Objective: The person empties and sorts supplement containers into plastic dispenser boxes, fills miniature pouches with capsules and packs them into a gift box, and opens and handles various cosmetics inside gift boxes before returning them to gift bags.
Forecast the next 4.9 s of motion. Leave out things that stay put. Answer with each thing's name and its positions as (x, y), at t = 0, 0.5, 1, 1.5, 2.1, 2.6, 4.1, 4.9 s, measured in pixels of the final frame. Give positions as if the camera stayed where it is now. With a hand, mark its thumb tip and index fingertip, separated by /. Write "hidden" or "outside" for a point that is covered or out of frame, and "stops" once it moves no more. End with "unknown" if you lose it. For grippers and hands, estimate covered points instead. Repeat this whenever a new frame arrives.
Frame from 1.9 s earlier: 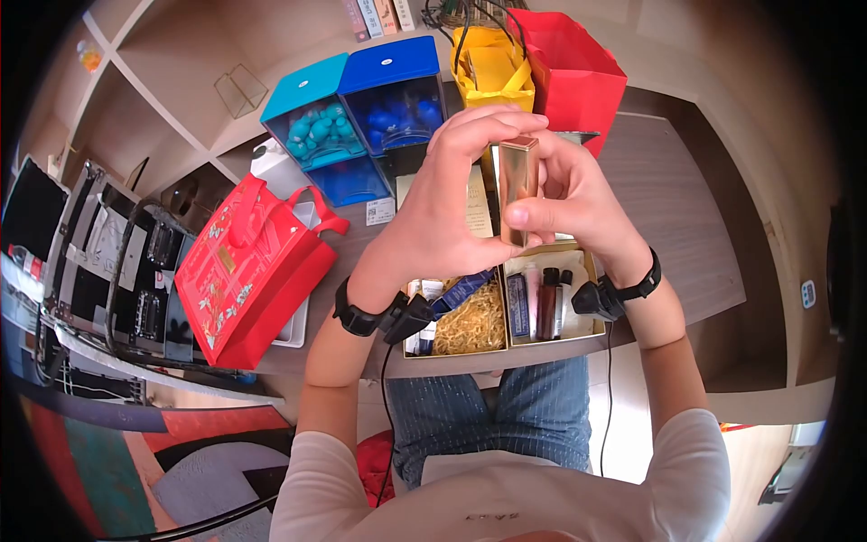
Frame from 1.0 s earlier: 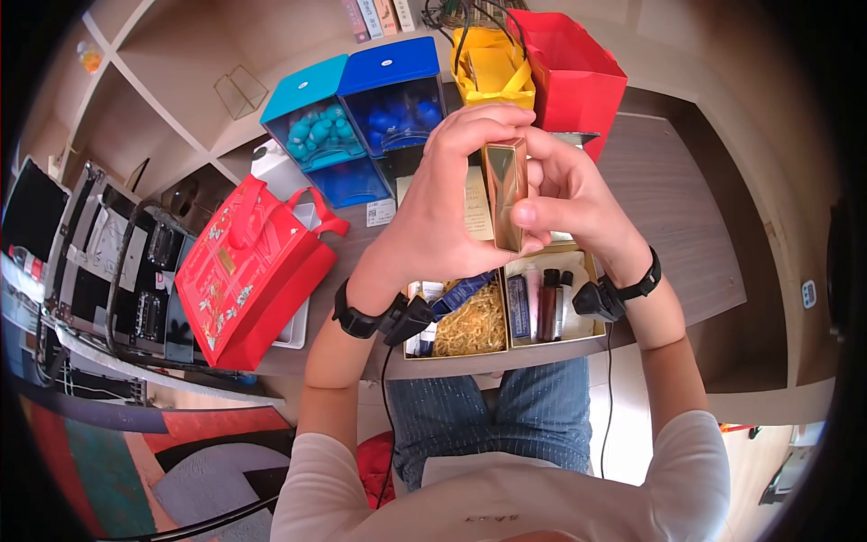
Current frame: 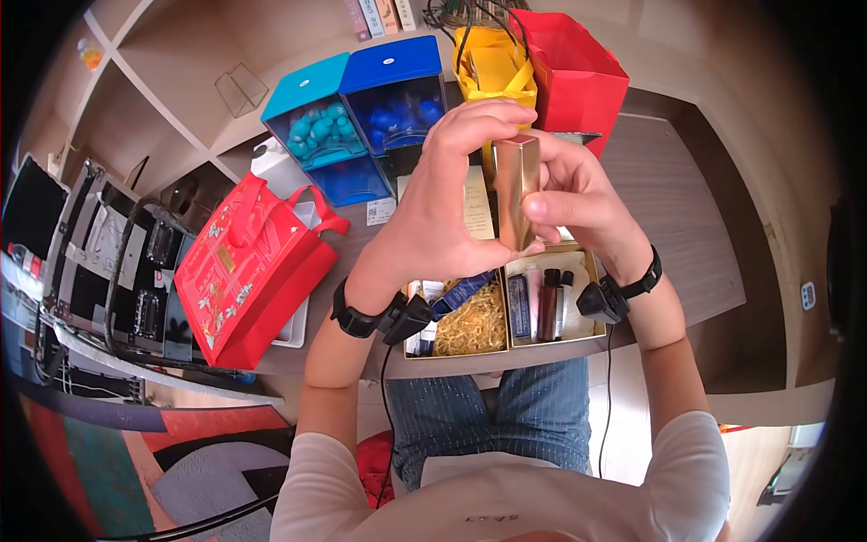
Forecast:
gold lipstick tube: (516, 191) (520, 191) (521, 165) (512, 155) (508, 166) (515, 157) (529, 182) (532, 152)
navy blue cosmetic carton: (462, 291) (462, 291) (462, 291) (459, 299) (464, 229) (446, 166) (460, 189) (462, 205)
left hand: (536, 241)/(516, 128) (526, 233)/(517, 130) (513, 220)/(497, 126) (485, 295)/(467, 266) (460, 234)/(465, 203) (461, 192)/(455, 132) (469, 169)/(477, 119) (474, 177)/(468, 160)
right hand: (523, 196)/(483, 170) (508, 207)/(488, 166) (506, 175)/(498, 137) (508, 166)/(506, 104) (500, 179)/(503, 122) (508, 168)/(515, 111) (527, 202)/(524, 124) (524, 171)/(531, 107)

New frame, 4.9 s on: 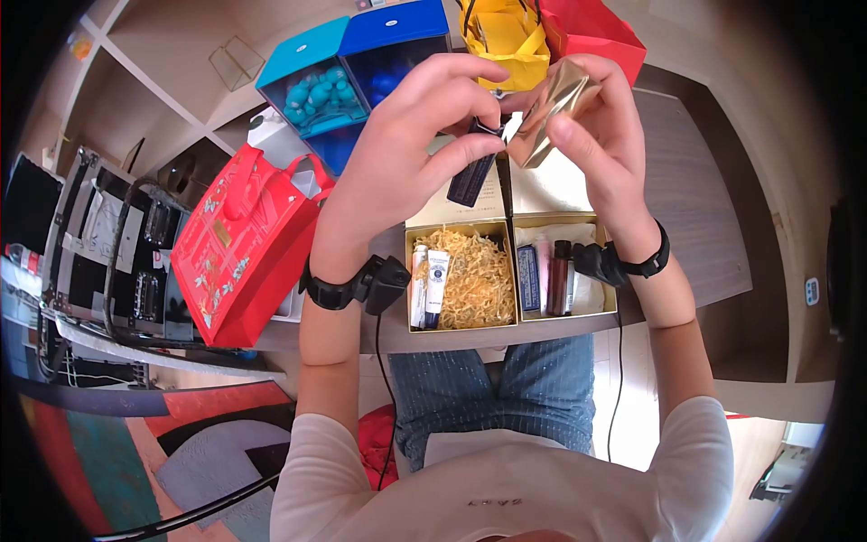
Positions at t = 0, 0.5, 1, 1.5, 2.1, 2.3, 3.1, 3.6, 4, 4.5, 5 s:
navy blue cosmetic carton: (477, 165) (508, 172) (523, 158) (520, 141) (513, 140) (511, 139) (523, 140) (535, 141) (526, 163) (523, 176) (532, 180)
left hand: (487, 138)/(481, 120) (516, 168)/(505, 142) (526, 161)/(510, 122) (508, 140)/(492, 87) (511, 142)/(499, 85) (515, 147)/(516, 78) (527, 147)/(517, 73) (518, 154)/(508, 79) (514, 153)/(494, 83) (519, 161)/(503, 94) (519, 152)/(504, 92)
right hand: (544, 131)/(552, 66) (545, 106)/(569, 49) (540, 113)/(558, 60) (537, 131)/(534, 107) (533, 126)/(525, 86) (533, 125)/(519, 74) (533, 125)/(522, 94) (544, 113)/(526, 92) (544, 136)/(516, 112) (535, 122)/(514, 108) (535, 123)/(524, 110)

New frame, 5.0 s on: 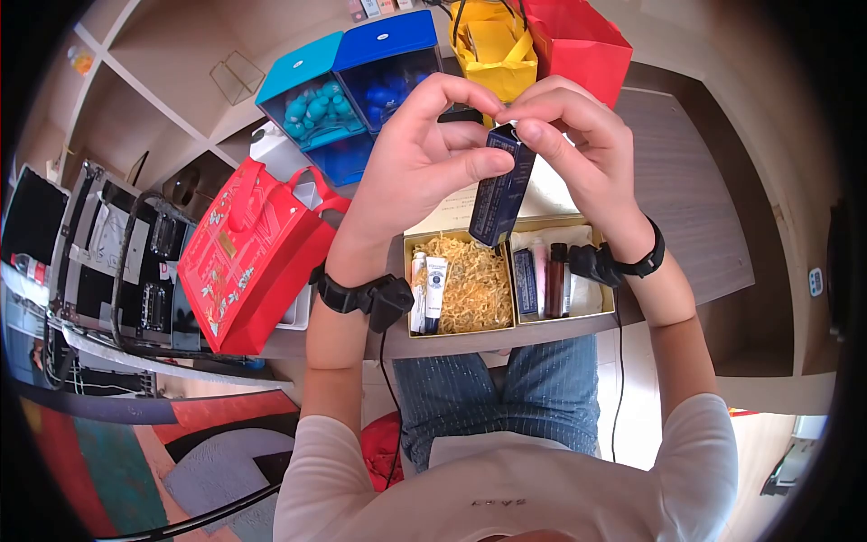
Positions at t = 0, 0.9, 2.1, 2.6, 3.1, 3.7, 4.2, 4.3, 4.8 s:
navy blue cosmetic carton: (501, 186) (496, 186) (481, 177) (507, 158) (569, 144) (582, 168) (491, 169) (463, 174) (444, 268)
left hand: (502, 159)/(485, 101) (500, 158)/(485, 106) (488, 147)/(481, 105) (488, 137)/(485, 105) (473, 121)/(473, 102) (493, 159)/(477, 103) (520, 192)/(499, 107) (520, 185)/(497, 106) (499, 246)/(480, 222)
right hand: (516, 130)/(506, 117) (520, 137)/(513, 121) (515, 134)/(502, 113) (512, 138)/(504, 118) (513, 144)/(514, 115) (519, 179)/(517, 150) (508, 169)/(501, 148) (504, 166)/(495, 143) (511, 120)/(509, 112)

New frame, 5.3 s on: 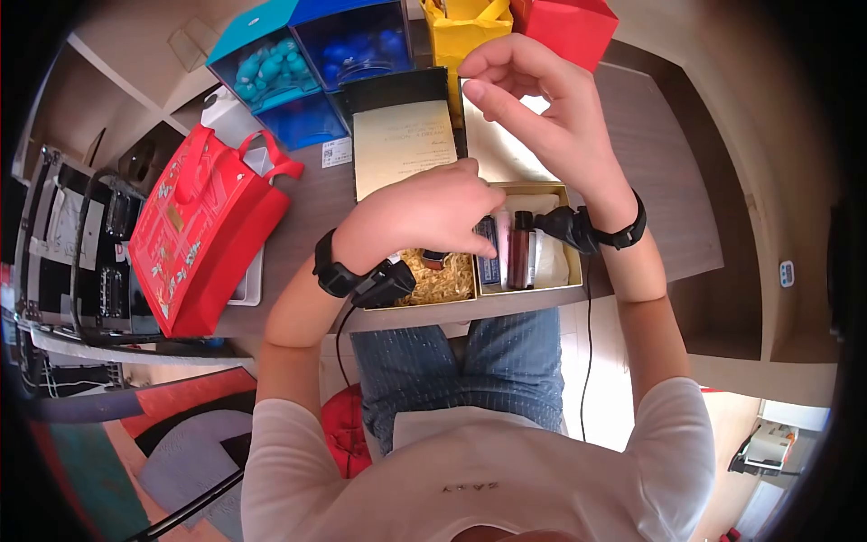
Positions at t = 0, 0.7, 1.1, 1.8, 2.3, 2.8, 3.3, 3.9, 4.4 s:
navy blue cosmetic carton: (488, 253) (489, 258) (491, 236) (440, 120) (461, 93) (458, 86) (458, 91) (467, 97) (442, 83)
left hand: (488, 250)/(492, 214) (480, 251)/(499, 234) (481, 239)/(503, 216) (443, 84)/(454, 56) (471, 107)/(466, 73) (470, 107)/(457, 70) (460, 108)/(464, 68) (446, 107)/(463, 69) (456, 96)/(447, 56)
right hand: (469, 89)/(468, 76) (462, 105)/(462, 84) (471, 99)/(468, 79) (460, 125)/(451, 10) (474, 104)/(470, 65) (487, 69)/(473, 63) (488, 89)/(473, 63) (486, 92)/(469, 60) (473, 93)/(464, 46)

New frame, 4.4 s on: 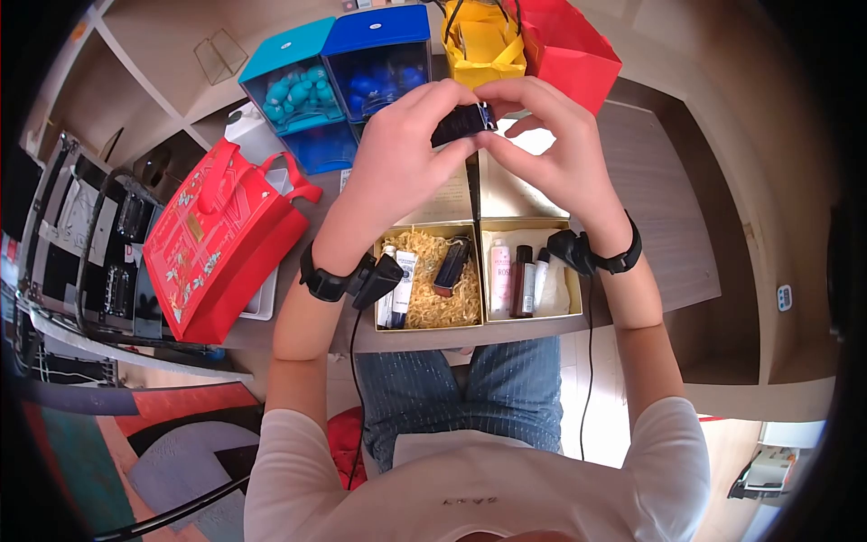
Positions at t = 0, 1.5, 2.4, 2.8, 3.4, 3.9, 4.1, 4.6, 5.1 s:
navy blue cosmetic carton: (462, 123) (464, 143) (449, 120) (463, 130) (463, 134) (440, 113) (446, 110) (459, 110) (438, 140)
left hand: (474, 137)/(468, 100) (481, 156)/(471, 124) (459, 130)/(465, 95) (460, 141)/(475, 106) (470, 156)/(479, 117) (462, 127)/(449, 83) (458, 127)/(450, 89) (461, 126)/(473, 86) (458, 144)/(454, 102)
right hand: (490, 135)/(484, 92) (505, 137)/(501, 123) (489, 141)/(494, 96) (498, 147)/(508, 111) (500, 158)/(513, 128) (498, 130)/(496, 103) (506, 126)/(491, 103) (502, 131)/(492, 114) (470, 133)/(466, 139)

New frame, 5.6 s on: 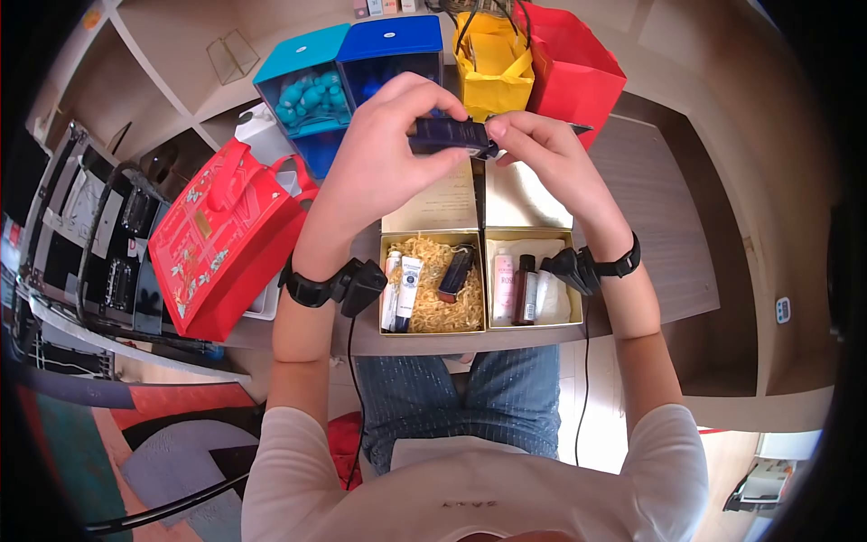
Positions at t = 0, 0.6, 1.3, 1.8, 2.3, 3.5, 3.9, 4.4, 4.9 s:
navy blue cosmetic carton: (451, 137) (449, 100) (498, 153) (501, 152) (499, 147) (466, 141) (477, 126) (463, 149) (526, 221)
left hand: (459, 150)/(454, 111) (453, 107)/(420, 72) (502, 158)/(484, 112) (504, 161)/(498, 108) (505, 160)/(495, 100) (462, 116)/(478, 99) (465, 119)/(482, 106) (485, 167)/(484, 117) (535, 235)/(529, 197)
right hand: (493, 127)/(480, 138) (491, 125)/(475, 117) (534, 99)/(525, 74) (532, 119)/(521, 98) (524, 120)/(516, 100) (521, 119)/(510, 105) (535, 123)/(523, 116) (503, 172)/(507, 150) (541, 223)/(511, 225)

